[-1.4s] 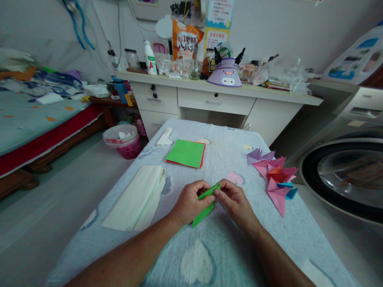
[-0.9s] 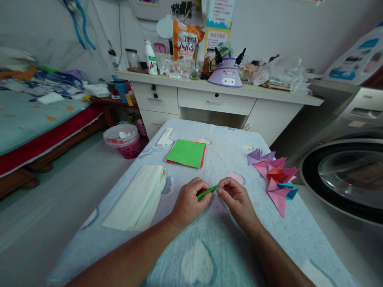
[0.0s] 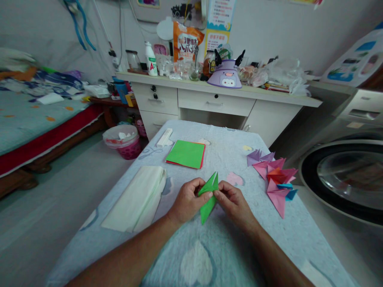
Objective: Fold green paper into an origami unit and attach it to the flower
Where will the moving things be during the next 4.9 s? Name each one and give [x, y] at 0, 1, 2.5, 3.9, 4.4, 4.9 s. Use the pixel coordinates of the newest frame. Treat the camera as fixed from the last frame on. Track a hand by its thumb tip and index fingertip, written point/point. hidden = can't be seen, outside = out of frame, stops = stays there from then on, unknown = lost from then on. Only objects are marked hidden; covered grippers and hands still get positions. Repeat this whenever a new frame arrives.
folded green origami unit: [209, 199] [213, 191] [207, 197] [203, 202] [207, 197] [206, 190]
left hand: [212, 193]/[206, 194] [210, 200]/[212, 194] [213, 194]/[210, 189] [201, 179]/[198, 188] [214, 193]/[210, 190] [211, 188]/[208, 189]
right hand: [215, 191]/[217, 198] [214, 193]/[212, 193] [216, 192]/[215, 194] [208, 201]/[213, 211] [211, 196]/[216, 206] [206, 200]/[205, 203]

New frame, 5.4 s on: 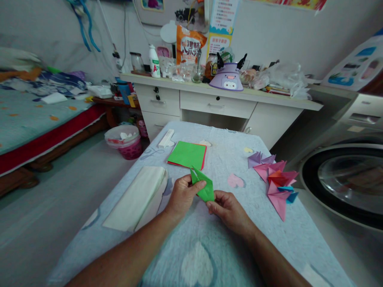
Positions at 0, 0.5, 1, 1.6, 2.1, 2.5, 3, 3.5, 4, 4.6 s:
folded green origami unit: [203, 186] [204, 189] [204, 194] [203, 197] stops
right hand: [206, 203]/[209, 209] [214, 195]/[211, 188] [214, 196]/[210, 185] [214, 200]/[209, 197] [214, 197]/[211, 193] [217, 200]/[210, 192] [215, 200]/[208, 192] [216, 201]/[209, 192] [213, 199]/[208, 193] [211, 202]/[202, 197]

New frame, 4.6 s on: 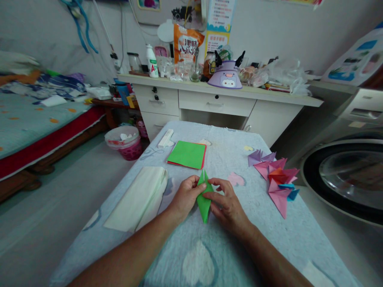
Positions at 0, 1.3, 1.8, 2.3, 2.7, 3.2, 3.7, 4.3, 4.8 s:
folded green origami unit: [204, 197] [208, 194] [211, 191] [211, 195] [211, 196] [213, 198] [207, 204] [211, 199] [211, 198]
left hand: [208, 185]/[205, 185] [206, 185]/[202, 181] [207, 192]/[209, 191] [209, 186]/[206, 191] [209, 187]/[203, 189] [212, 188]/[208, 178] [210, 182]/[205, 190] [204, 192]/[206, 181] [206, 194]/[203, 185]
right hand: [211, 201]/[202, 196] [214, 195]/[212, 196] [216, 192]/[216, 193] [217, 189]/[219, 194] [216, 189]/[220, 194] [217, 189]/[217, 191] [209, 198]/[212, 205] [216, 192]/[214, 188] [212, 192]/[216, 179]

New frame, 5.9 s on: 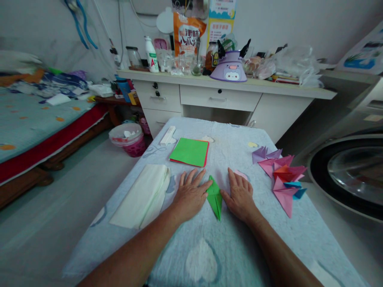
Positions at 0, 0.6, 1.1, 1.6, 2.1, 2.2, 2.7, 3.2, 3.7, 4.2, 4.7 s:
folded green origami unit: [214, 198] [214, 198] [215, 198] [215, 199] [216, 199] [215, 198] [214, 197] [213, 193] [210, 191] [211, 193] [211, 199]
left hand: [205, 193]/[213, 182] [206, 194]/[215, 185] [210, 197]/[216, 194] [212, 199]/[216, 195] [211, 198]/[216, 195] [211, 198]/[216, 195] [208, 196]/[214, 196] [211, 192]/[211, 194] [208, 185]/[208, 186] [206, 186]/[204, 175] [206, 192]/[209, 192]
right hand: [222, 188]/[229, 169] [216, 184]/[225, 166] [213, 178]/[224, 160] [211, 176]/[224, 158] [210, 174]/[221, 156] [210, 173]/[221, 156] [218, 190]/[222, 190] [217, 190]/[217, 188] [214, 196]/[210, 189] [217, 187]/[219, 188] [219, 193]/[214, 192]

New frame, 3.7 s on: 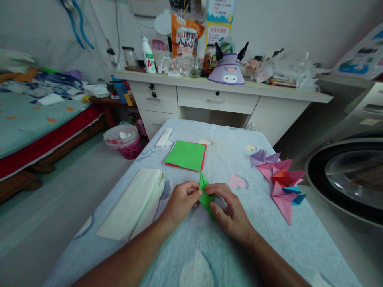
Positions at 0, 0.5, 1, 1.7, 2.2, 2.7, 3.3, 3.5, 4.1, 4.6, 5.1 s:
folded green origami unit: [206, 197] [208, 199] [208, 205] [208, 205] [208, 195] stops
left hand: [205, 191]/[204, 192] [203, 191]/[200, 180] [203, 198]/[206, 198] [200, 201]/[208, 202] [206, 208]/[206, 205] [205, 198]/[202, 200] [203, 196]/[201, 198] [203, 195]/[201, 198] [202, 196]/[202, 194] [204, 198]/[202, 195] [201, 200]/[202, 195]
right hand: [211, 203]/[207, 196] [214, 193]/[217, 194] [216, 198]/[211, 198] [217, 207]/[208, 204] [217, 201]/[213, 203] [214, 198]/[213, 200] [214, 194]/[214, 198] [214, 194]/[215, 198] [215, 194]/[208, 193] [208, 196]/[210, 193] [214, 196]/[217, 183]

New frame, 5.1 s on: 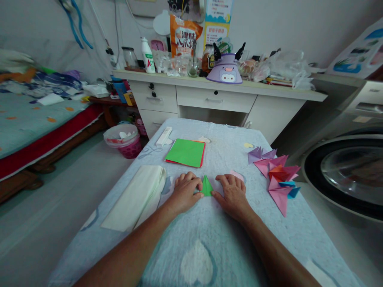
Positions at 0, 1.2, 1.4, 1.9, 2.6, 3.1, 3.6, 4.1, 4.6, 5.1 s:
folded green origami unit: [206, 187] [208, 198] [208, 198] [207, 198] [208, 199] [208, 199] [206, 199] [204, 198] stops
left hand: [201, 195]/[201, 191] [204, 197]/[205, 190] [206, 195]/[203, 196] [209, 190]/[209, 193] [209, 191]/[211, 194] [208, 192]/[210, 195] [210, 194]/[214, 194] stops
right hand: [213, 192]/[215, 179] [214, 195]/[212, 188] [213, 194]/[212, 193] [214, 192]/[213, 187] [213, 190]/[213, 192] [214, 191]/[213, 194] [217, 191]/[217, 196] stops

